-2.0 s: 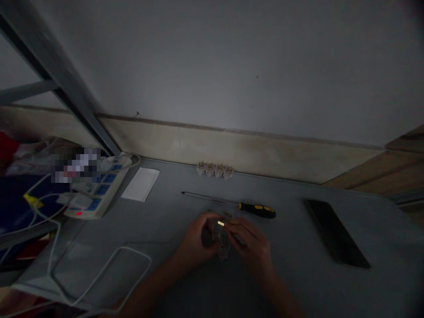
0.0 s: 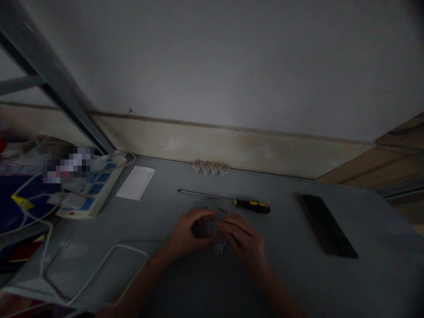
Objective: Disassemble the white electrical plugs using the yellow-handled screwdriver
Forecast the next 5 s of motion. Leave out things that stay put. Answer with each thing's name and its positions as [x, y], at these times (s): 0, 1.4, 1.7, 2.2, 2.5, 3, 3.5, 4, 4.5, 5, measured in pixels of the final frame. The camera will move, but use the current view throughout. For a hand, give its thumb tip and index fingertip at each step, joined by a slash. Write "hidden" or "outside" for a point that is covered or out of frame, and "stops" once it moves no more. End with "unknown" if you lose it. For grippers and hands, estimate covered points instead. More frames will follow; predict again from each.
clear plug half with pins: [212, 226] [208, 221] [209, 221] [211, 225] [212, 227] [211, 227] [219, 232] [246, 217] [224, 225] [220, 229]
white plug back cover: [219, 245] [219, 245] [219, 245] [219, 245] [219, 245] [219, 245] [219, 245] [219, 242] [212, 226] [214, 229]
brass plug pin: [223, 211] [223, 211] [224, 211] [220, 224] [219, 223] [215, 224] hidden hidden hidden hidden
left hand: [215, 240]/[215, 214] [214, 233]/[210, 209] [213, 236]/[210, 209] [215, 238]/[212, 215] [214, 239]/[212, 216] [216, 241]/[212, 216] [225, 258]/[221, 219] [218, 269]/[221, 228] [212, 241]/[214, 217] [215, 246]/[220, 219]
right hand: [223, 228]/[215, 226] [234, 212]/[231, 211] [227, 211]/[224, 212] [226, 225]/[221, 224] [224, 227]/[218, 225] [224, 230]/[214, 226] [234, 228]/[215, 221] [254, 224]/[237, 211] [223, 233]/[226, 220] [219, 232]/[223, 227]

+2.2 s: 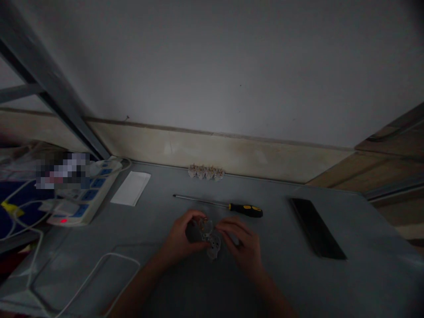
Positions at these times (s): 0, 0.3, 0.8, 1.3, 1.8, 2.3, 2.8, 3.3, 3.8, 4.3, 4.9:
clear plug half with pins: [206, 230] [206, 232] [206, 232] [213, 236] [239, 221] [218, 229] [214, 233] [215, 232] [213, 233] [215, 238] [211, 242]
white plug back cover: [214, 247] [214, 247] [214, 247] [214, 247] [213, 247] [206, 231] [209, 233] [210, 232] [209, 232] [211, 235] [212, 236]
left hand: [209, 243]/[206, 219] [208, 244]/[207, 221] [210, 246]/[207, 221] [219, 261]/[215, 224] [212, 274]/[216, 233] [207, 246]/[209, 221] [209, 251]/[214, 223] [214, 241]/[215, 222] [212, 238]/[214, 222] [209, 235]/[208, 222] [208, 240]/[212, 233]
right hand: [220, 229]/[215, 228] [218, 231]/[212, 229] [218, 234]/[208, 230] [227, 232]/[209, 225] [246, 227]/[231, 215] [217, 237]/[221, 224] [213, 236]/[218, 231] [212, 235]/[211, 226] [210, 236]/[211, 225] [200, 251]/[208, 226] [214, 249]/[218, 253]

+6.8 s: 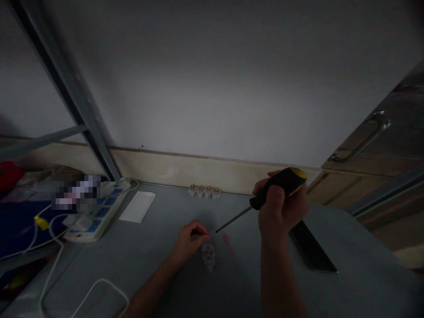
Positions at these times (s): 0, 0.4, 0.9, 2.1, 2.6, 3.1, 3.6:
yellow and black screwdriver: [252, 206] [260, 201] [254, 202] [254, 203] [248, 203] [250, 208] [237, 211]
small screw: [210, 234] [211, 230] [211, 232] [207, 229] [210, 218] [209, 226] [206, 231]
left hand: [210, 234]/[207, 237] [213, 234]/[207, 235] [211, 235]/[207, 235] [206, 231]/[203, 234] [210, 239]/[208, 239] [202, 250]/[211, 239] [201, 256]/[213, 246]
right hand: [271, 182]/[270, 178] [297, 180]/[292, 178] [290, 183]/[286, 180] [290, 184]/[295, 181] [276, 180]/[270, 175] [277, 182]/[274, 177] [251, 186]/[253, 181]

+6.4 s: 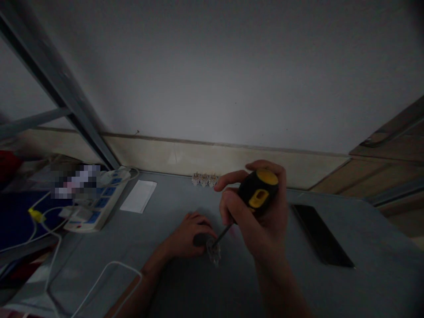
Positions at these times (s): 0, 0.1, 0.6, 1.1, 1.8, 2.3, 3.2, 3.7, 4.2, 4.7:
yellow and black screwdriver: [237, 216] [235, 216] [235, 225] [231, 230] [247, 240] [254, 238] [233, 247] [232, 237] [232, 246] [231, 254]
left hand: [206, 249]/[218, 240] [206, 250]/[218, 240] [207, 252]/[217, 241] [207, 253]/[218, 241] [209, 250]/[218, 240] [209, 252]/[218, 241] [211, 252]/[218, 241] [209, 250]/[217, 242] [209, 266]/[219, 248] [209, 269]/[219, 248]
right hand: [229, 191]/[252, 173] [225, 194]/[244, 157] [250, 208]/[274, 182] [263, 209]/[279, 187] [291, 214]/[277, 184] [275, 208]/[292, 191] [276, 207]/[249, 188] [282, 196]/[253, 166] [258, 219]/[244, 187] [284, 237]/[280, 207]

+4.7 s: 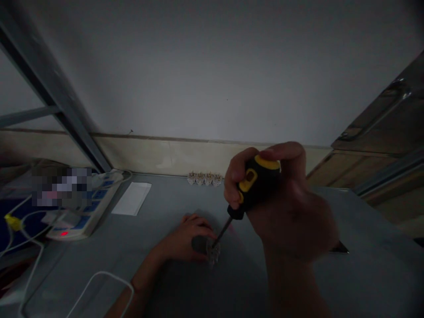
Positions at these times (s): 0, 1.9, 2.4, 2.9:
yellow and black screwdriver: [234, 214] hidden [240, 220] [244, 214]

